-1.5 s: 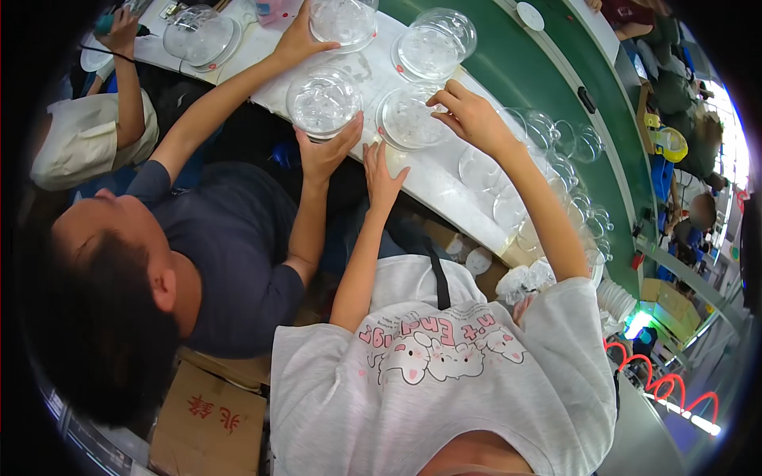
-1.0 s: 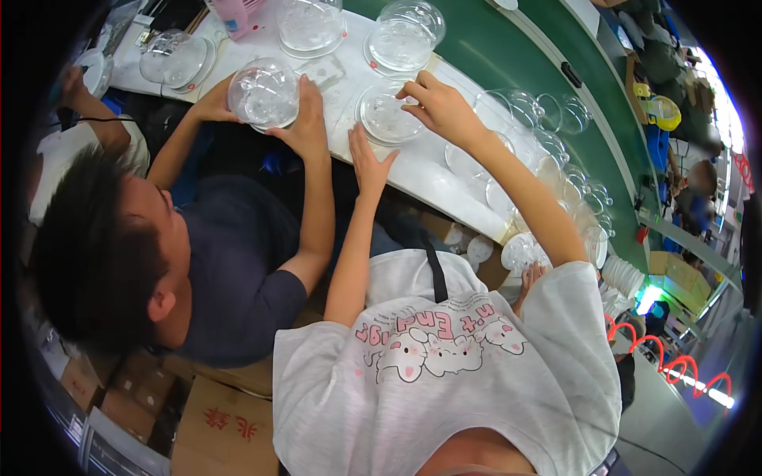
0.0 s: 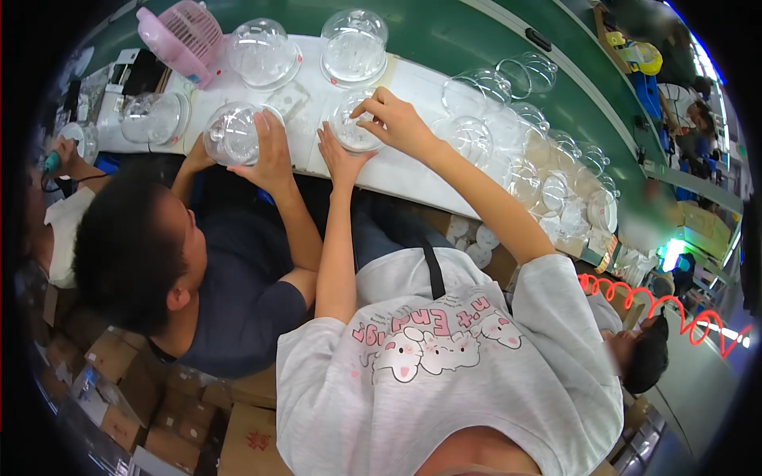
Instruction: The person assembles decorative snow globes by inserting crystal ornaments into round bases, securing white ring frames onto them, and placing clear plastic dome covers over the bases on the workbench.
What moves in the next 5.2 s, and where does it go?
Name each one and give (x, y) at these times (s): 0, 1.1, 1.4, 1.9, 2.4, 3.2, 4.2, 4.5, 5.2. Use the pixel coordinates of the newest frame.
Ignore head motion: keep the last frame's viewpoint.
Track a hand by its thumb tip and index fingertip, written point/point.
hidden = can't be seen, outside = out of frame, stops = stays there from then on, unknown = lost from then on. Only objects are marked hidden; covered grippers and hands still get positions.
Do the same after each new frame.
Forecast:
clear domed globe on white base: (358, 120) (334, 115) stops
white ring base: hidden (640, 236) (640, 236) (614, 211) (637, 224) (435, 203) (391, 173) (394, 173) (403, 175)
crystal ornament on round disc: hidden (527, 225) (527, 225) (527, 225) (527, 225) (527, 225) (420, 192) (415, 188) (416, 183)
left hand: (376, 150)/(328, 124) (359, 139)/(320, 129) (367, 174)/(334, 161) (383, 214)/(377, 205) (518, 202)/(507, 171) (376, 193)/(376, 190) (347, 178)/(364, 174) (358, 179)/(368, 171) (376, 189)/(377, 180)
right hand: (360, 125)/(358, 114) (588, 382)/(601, 373) (606, 222)/(609, 218) (605, 215)/(605, 214) (647, 256)/(641, 252) (543, 239)/(545, 242) (458, 202)/(454, 189) (449, 188)/(456, 189) (447, 204)/(442, 204)

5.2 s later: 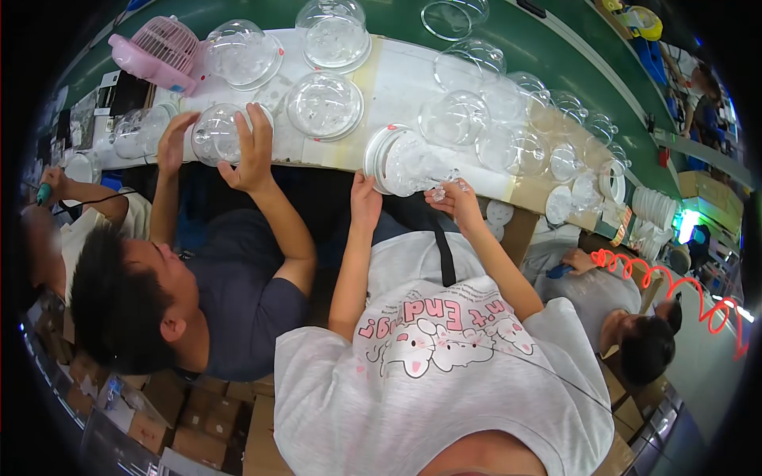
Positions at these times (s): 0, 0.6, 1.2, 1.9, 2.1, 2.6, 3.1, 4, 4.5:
white ring base: (395, 159) (395, 164) (396, 166) (396, 153) (397, 154) (396, 152) (367, 121) (351, 111) (350, 115)
crystal ornament on round disc: (413, 165) (409, 167) (408, 170) (399, 151) (399, 152) (399, 150) (367, 120) (352, 112) (352, 113)
clear plastic dome cover: (455, 17) (455, 17) (455, 17) (455, 17) (455, 17) (455, 17) (455, 17) (393, 1) (449, 83)
left hand: (372, 175)/(372, 166) (371, 180)/(370, 166) (378, 184)/(370, 168) (381, 180)/(377, 179) (382, 181)/(379, 181) (379, 177)/(378, 179) (380, 175)/(373, 177) (375, 143)/(324, 128) (376, 140)/(320, 129)
right hand: (446, 185)/(441, 185) (442, 182)/(440, 184) (437, 190)/(435, 189) (421, 165)/(431, 161) (417, 167)/(430, 163) (415, 163)/(427, 160) (380, 111)/(374, 102) outside (476, 45)/(492, 42)

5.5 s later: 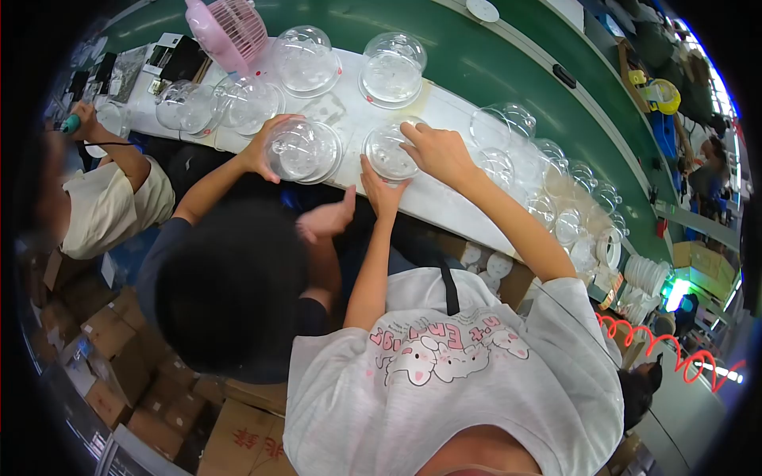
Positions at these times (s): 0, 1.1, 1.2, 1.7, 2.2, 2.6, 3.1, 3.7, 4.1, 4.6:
white ring base: (394, 152) (392, 152) (392, 153) (392, 151) (379, 135) stops
crystal ornament on round disc: (394, 150) (393, 151) (393, 152) (393, 150) (380, 134) stops
clear plastic dome cover: (396, 145) (405, 147) (405, 148) (409, 148) (383, 133) stops
white ring base: hidden hidden hidden hidden (618, 253) (618, 253) (617, 250) (647, 266) (591, 230) (412, 220)
crystal ornament on round disc: hidden hidden hidden hidden hidden (487, 297) (487, 297) (487, 297) (487, 297) (521, 252)
left hand: (411, 180)/(364, 157) (412, 178)/(366, 156) (412, 178)/(367, 157) (413, 172)/(373, 156) (404, 162)/(366, 146) (406, 214)/(393, 191) (397, 229)/(391, 210) (450, 208)/(446, 194) (565, 242)/(558, 226) (388, 218)/(382, 204)
right hand: (405, 147)/(410, 134) (403, 151)/(406, 137) (402, 152)/(405, 139) (401, 157)/(406, 136) (552, 242)/(559, 237) (577, 271)/(582, 262) (610, 258)/(610, 254) (642, 277)/(642, 276) (571, 280)/(579, 270) (549, 279)/(555, 272)

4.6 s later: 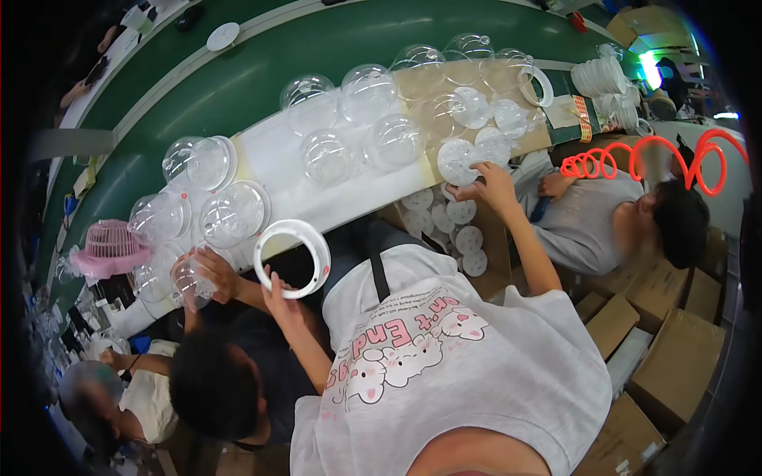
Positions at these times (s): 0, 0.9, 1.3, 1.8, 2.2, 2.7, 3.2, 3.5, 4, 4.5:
white ring base: (292, 258) (295, 222) (278, 235) (281, 235) (295, 225) (294, 227) (292, 238) (296, 233) stops
crystal ornament on round disc: (458, 162) (377, 203) (328, 213) (323, 218) (320, 202) (321, 200) (329, 197) (328, 195) (325, 202) (329, 204)
left hand: (274, 274)/(267, 266) (275, 224)/(264, 225) (308, 255)/(293, 243) (264, 256)/(285, 235) (301, 246)/(295, 246) (292, 250)/(293, 247) (283, 251)/(281, 241) (286, 246)/(282, 236) (294, 245)/(285, 239) (297, 248)/(289, 245)
right hand: (475, 180)/(475, 168) (356, 211)/(356, 209) (308, 227)/(317, 224) (293, 245)/(278, 237) (284, 220)/(276, 217) (285, 218)/(280, 211) (292, 209)/(291, 202) (294, 207)/(292, 198) (293, 220)/(291, 213) (317, 238)/(322, 202)

